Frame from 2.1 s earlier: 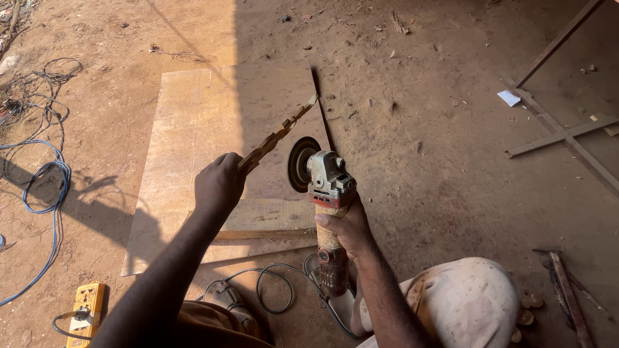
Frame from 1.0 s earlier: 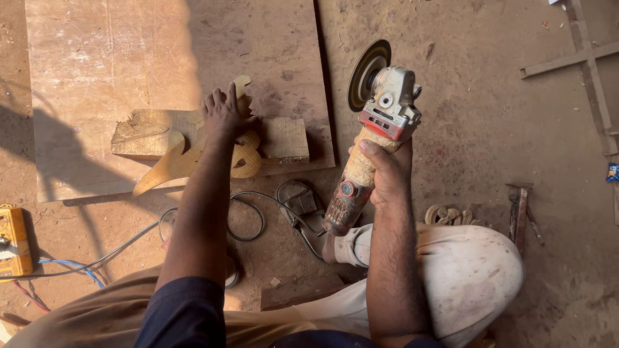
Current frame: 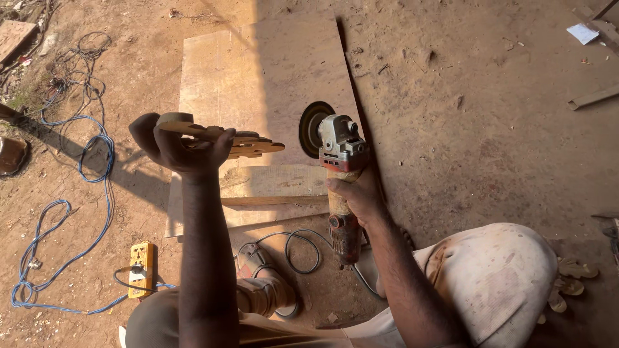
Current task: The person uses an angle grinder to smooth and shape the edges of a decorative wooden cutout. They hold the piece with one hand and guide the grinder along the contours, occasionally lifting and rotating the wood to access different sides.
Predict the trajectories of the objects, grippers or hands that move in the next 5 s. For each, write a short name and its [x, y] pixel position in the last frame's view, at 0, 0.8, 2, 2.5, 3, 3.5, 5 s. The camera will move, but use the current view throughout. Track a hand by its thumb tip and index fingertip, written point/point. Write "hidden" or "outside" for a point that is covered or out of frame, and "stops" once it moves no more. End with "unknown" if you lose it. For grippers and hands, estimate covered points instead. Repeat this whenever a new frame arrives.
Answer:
angle grinder: [341, 184] [322, 187] [319, 193] [315, 196] [316, 199] [316, 198] [321, 195]
carved decorative wooden cutout: [224, 140] [218, 139] [167, 150] [180, 154] [154, 154] [152, 153] [186, 154]
left hand: [235, 126]/[188, 124] [244, 134]/[187, 137] [156, 152]/[87, 141] [206, 155]/[134, 151] [138, 162]/[70, 144] [107, 158]/[87, 144] [87, 153]/[115, 145]
right hand: [329, 184]/[332, 155] [307, 194]/[309, 161] [310, 203]/[306, 168] [303, 206]/[301, 169] [308, 207]/[302, 172] [309, 206]/[303, 175] [318, 205]/[311, 173]

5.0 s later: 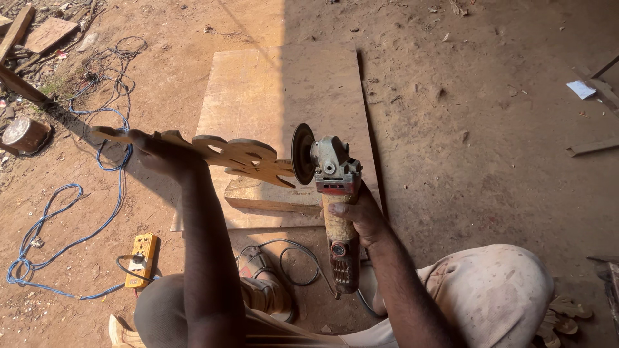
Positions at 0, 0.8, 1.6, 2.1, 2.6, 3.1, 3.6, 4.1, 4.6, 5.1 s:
angle grinder: [336, 203] [365, 176] [384, 164] [384, 164] [377, 174] [344, 199] [331, 202] stops
carved decorative wooden cutout: [213, 152] [254, 189] [265, 180] [251, 151] [265, 160] [243, 166] [227, 158] [224, 153] [224, 152] [230, 151]
left hand: [128, 137]/[151, 135] [239, 154]/[222, 163] [258, 228]/[244, 217] [236, 152]/[226, 151] [247, 143]/[228, 139] [190, 139]/[191, 147] [164, 137]/[164, 133] [161, 135]/[166, 138] [174, 133]/[178, 138] [180, 130]/[183, 138]
right hand: [333, 210]/[328, 183] [357, 178]/[361, 159] [379, 162]/[381, 152] [378, 164]/[381, 152] [372, 169]/[375, 161] [335, 193]/[338, 182] [321, 202]/[324, 190] [320, 203]/[323, 187] [316, 205]/[324, 183] [319, 204]/[326, 183]

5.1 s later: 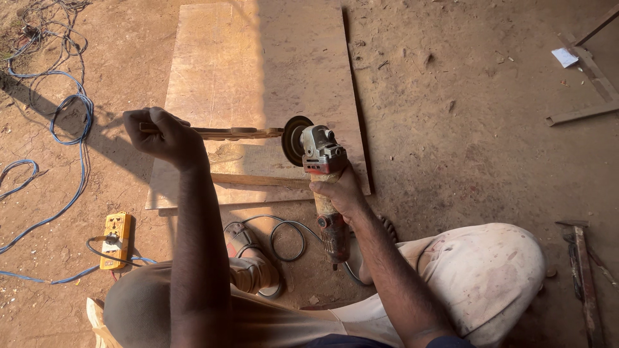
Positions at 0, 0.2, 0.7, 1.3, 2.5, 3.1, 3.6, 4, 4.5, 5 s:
angle grinder: [324, 184] [324, 184] [325, 185] [326, 184] [339, 182] [323, 189] [329, 187] [330, 184] [327, 181] [334, 179]
carved decorative wooden cutout: [213, 132] [219, 130] [233, 133] [240, 137] [200, 140] [218, 140] [200, 141] [218, 139] [205, 140] [237, 136]
left hand: [152, 110]/[157, 119] [162, 111]/[168, 120] [180, 110]/[184, 126] [191, 110]/[195, 124] [111, 129]/[112, 130] [176, 125]/[180, 140] [130, 128]/[135, 132] [169, 123]/[176, 140] [226, 124]/[230, 143] [214, 103]/[206, 124]
right hand: [313, 187]/[319, 164] [312, 187]/[320, 164] [312, 186]/[322, 163] [313, 186]/[326, 160] [331, 180]/[329, 165] [308, 194]/[312, 163] [318, 191]/[317, 165] [315, 190]/[316, 165] [311, 192]/[334, 160] [321, 183]/[323, 161]

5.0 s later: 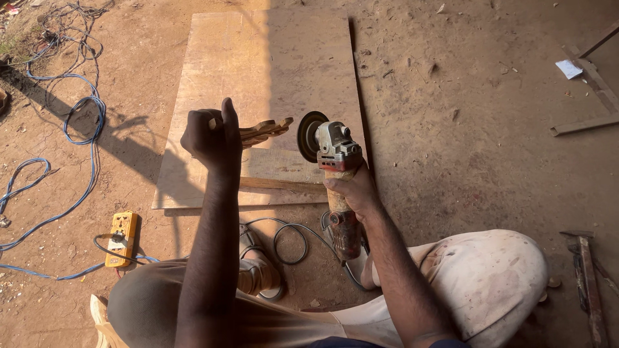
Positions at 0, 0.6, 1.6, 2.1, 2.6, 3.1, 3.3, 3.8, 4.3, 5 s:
angle grinder: [339, 181] [349, 184] [326, 201] [327, 200] [327, 200] [332, 196] [330, 198] [333, 203] [331, 197] [332, 196]
carved decorative wooden cutout: [247, 134] [247, 185] [257, 196] [256, 196] [256, 198] [258, 194] [258, 193] [258, 182] stops
left hand: [227, 101]/[218, 121] [284, 143]/[266, 144] [312, 143]/[302, 147] [316, 144]/[308, 149] [321, 142]/[313, 149] [320, 145]/[312, 150] [321, 145]/[312, 150] [303, 143]/[293, 147] [304, 152]/[301, 148] [322, 154]/[319, 151]
right hand: [326, 184]/[329, 163] [336, 188]/[356, 169] [319, 206]/[335, 186] [320, 204]/[337, 182] [321, 207]/[339, 182] [323, 202]/[345, 181] [323, 205]/[347, 182] [321, 202]/[348, 185] [324, 205]/[345, 180] [326, 204]/[348, 179]

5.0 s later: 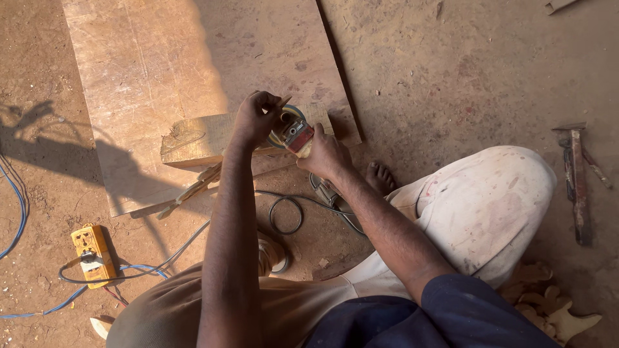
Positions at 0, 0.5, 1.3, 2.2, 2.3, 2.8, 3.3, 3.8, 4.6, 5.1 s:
angle grinder: [308, 153] [308, 153] [308, 153] [311, 152] [310, 152] [313, 147] [343, 140] [358, 131] [363, 118] [366, 90]
carved decorative wooden cutout: [221, 167] [221, 168] [222, 167] [220, 152] [211, 147] [219, 146] [225, 125] [201, 137] [172, 193] [192, 169]
left hand: [281, 108]/[277, 104] [285, 107]/[279, 105] [283, 108]/[279, 105] [220, 106]/[209, 119] [225, 104]/[213, 117] [267, 109]/[254, 118] [117, 143]/[148, 160] [44, 179]/[76, 183] [229, 148]/[199, 129] [229, 192]/[213, 189]
right hand: [303, 164]/[319, 127] [300, 164]/[318, 132] [302, 166]/[319, 132] [301, 159]/[315, 128] [298, 161]/[314, 127] [302, 160]/[321, 120] [331, 145]/[328, 112] [345, 137]/[350, 101] [351, 120]/[360, 89] [361, 90]/[367, 70]

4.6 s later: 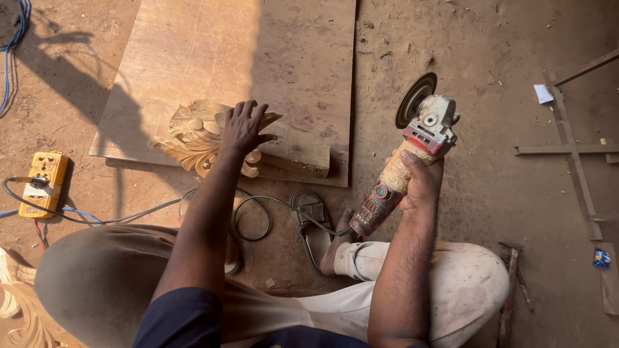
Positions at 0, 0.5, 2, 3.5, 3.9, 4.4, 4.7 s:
angle grinder: [411, 159] [420, 142] [346, 161] [317, 163] [315, 161] [323, 165] [319, 167]
carved decorative wooden cutout: [211, 148] [226, 143] [256, 143] [226, 129] [222, 128] [233, 120] [230, 120]
left hand: [278, 138]/[263, 110] [244, 179]/[234, 169] [243, 133]/[236, 131] [279, 111]/[272, 108] [283, 116]/[273, 111] [280, 111]/[278, 114] [277, 111]/[277, 112]
right hand: [404, 155]/[418, 137] [418, 138]/[427, 129] [336, 156]/[343, 147] [304, 167]/[330, 150] [305, 168]/[331, 151] [314, 161]/[325, 149] [313, 168]/[332, 154]

